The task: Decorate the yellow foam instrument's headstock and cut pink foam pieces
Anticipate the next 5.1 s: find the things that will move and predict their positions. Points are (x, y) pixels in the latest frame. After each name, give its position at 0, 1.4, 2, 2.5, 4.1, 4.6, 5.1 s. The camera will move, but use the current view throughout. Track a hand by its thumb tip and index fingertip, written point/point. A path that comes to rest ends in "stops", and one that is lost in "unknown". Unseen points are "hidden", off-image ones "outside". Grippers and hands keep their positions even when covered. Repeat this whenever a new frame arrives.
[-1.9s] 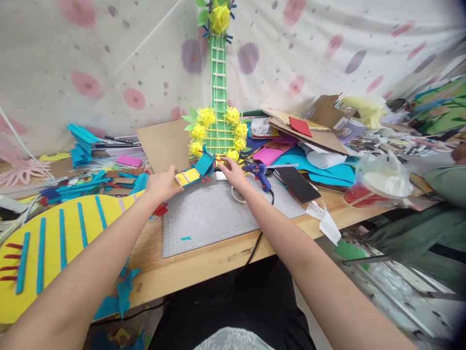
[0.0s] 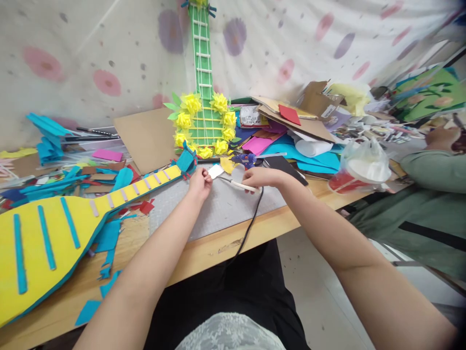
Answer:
yellow foam instrument: (76, 222) (76, 222) (76, 222) (64, 218) (136, 205) (155, 203) (165, 203)
white-handled scissors: (239, 185) (225, 181) stops
left hand: (206, 169)/(204, 170) (204, 171)/(202, 178) (163, 160)/(162, 156) (158, 195)/(152, 180) (163, 134)/(146, 124) (144, 125)/(135, 136) (123, 144)/(108, 136)
right hand: (239, 186)/(246, 192) (227, 184)/(233, 178) (205, 161)/(208, 160) (201, 160)/(207, 161) (128, 155)/(136, 154) (130, 182)/(133, 162) (148, 187)/(142, 170)

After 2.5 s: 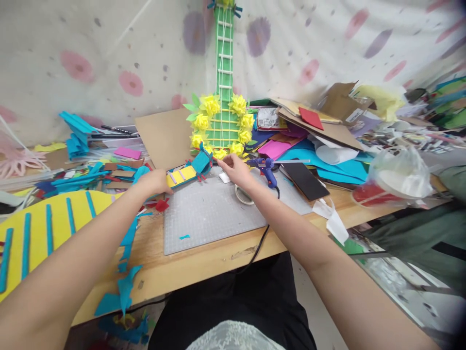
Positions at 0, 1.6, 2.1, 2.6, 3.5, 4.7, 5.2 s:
yellow foam instrument: (89, 211) (156, 205) (173, 203) (183, 205) (230, 228) (234, 237) (234, 237)
left hand: (173, 194)/(168, 178) (182, 134)/(166, 123) (164, 124)/(154, 135) (144, 142)/(130, 134) (181, 200)/(195, 191) (137, 168)/(138, 164) (135, 166)/(139, 166)
right hand: (217, 161)/(223, 163) (151, 155)/(157, 154) (151, 181)/(153, 161) (166, 187)/(161, 169) (184, 167)/(183, 161) (149, 160)/(144, 157) (146, 161)/(143, 164)

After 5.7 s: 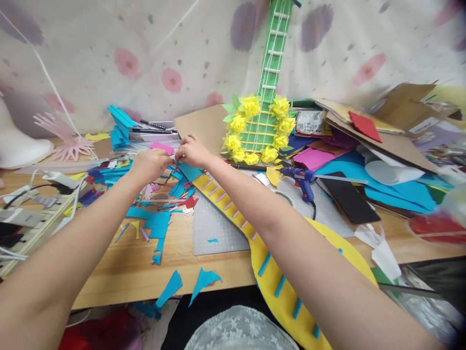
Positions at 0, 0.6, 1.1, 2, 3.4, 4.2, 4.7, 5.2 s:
left hand: (171, 162)/(174, 165) (187, 155)/(182, 156) (188, 154)/(186, 154) (189, 155)/(185, 156) (161, 147)/(154, 153) (178, 170)/(175, 178) (182, 181)/(175, 179) unknown
right hand: (179, 160)/(176, 162) (197, 147)/(195, 149) (193, 147)/(192, 148) (195, 147)/(194, 144) (202, 163)/(199, 158) (199, 164)/(203, 159) (212, 164)/(211, 162) (214, 173)/(213, 172)

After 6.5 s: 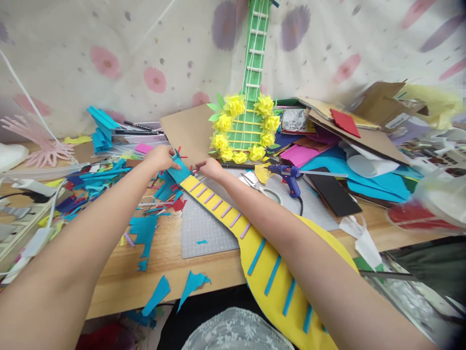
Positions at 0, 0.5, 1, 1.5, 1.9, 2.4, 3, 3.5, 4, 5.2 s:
left hand: (181, 170)/(175, 159) (180, 169)/(173, 156) (173, 164)/(159, 152) (168, 191)/(167, 188) (169, 189)/(171, 187) (167, 187)/(172, 186) (167, 192)/(166, 185) (177, 190)/(173, 194) (168, 185)/(167, 190) (169, 181)/(163, 183)
right hand: (200, 171)/(192, 169) (199, 177)/(195, 174) (205, 176)/(202, 171) (202, 179)/(197, 178) (185, 193)/(182, 180) (185, 196)/(181, 184) (186, 195)/(181, 184) (186, 195)/(182, 184) (190, 180)/(184, 176) (205, 166)/(198, 166)

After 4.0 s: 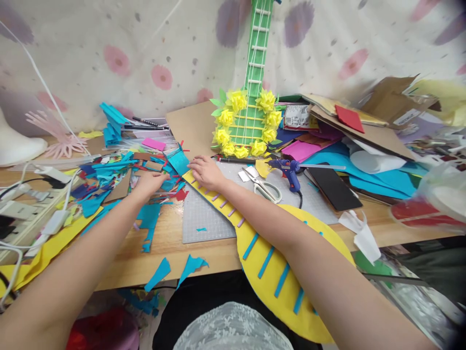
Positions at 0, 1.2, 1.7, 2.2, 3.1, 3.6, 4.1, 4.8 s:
yellow foam instrument: (250, 237) (250, 237) (250, 237) (256, 231) (251, 202) (236, 182) (216, 167) (197, 149)
brown cardboard sheet: (192, 127) (192, 127) (192, 127) (192, 127) (192, 127) (180, 124) (162, 119) (142, 117)
left hand: (172, 175)/(170, 181) (172, 172)/(167, 174) (178, 161)/(162, 152) (176, 158)/(164, 148) (163, 135)/(161, 135) (178, 144)/(178, 139) (143, 133)/(137, 127) (189, 129)/(191, 129)
right hand: (192, 171)/(187, 168) (207, 159)/(200, 159) (209, 153)/(204, 157) (215, 189)/(217, 191) (222, 155)/(220, 156) (218, 132)/(215, 135) (209, 120)/(206, 122) unknown

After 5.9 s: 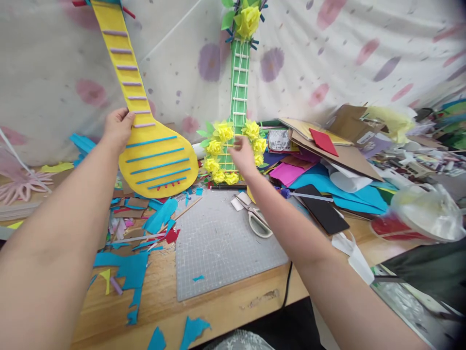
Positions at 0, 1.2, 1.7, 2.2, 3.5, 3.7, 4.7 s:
left hand: (137, 109)/(138, 109) (162, 174)/(116, 145) (164, 171)/(131, 149) (201, 221)/(201, 205) (207, 189)/(208, 184) (212, 185)/(214, 178) (198, 194)/(194, 194)
right hand: (229, 148)/(233, 138) (240, 118)/(245, 115) (243, 122)/(255, 107) (206, 215)/(203, 201) (218, 198)/(219, 205) (224, 193)/(224, 202) (215, 193)/(220, 203)

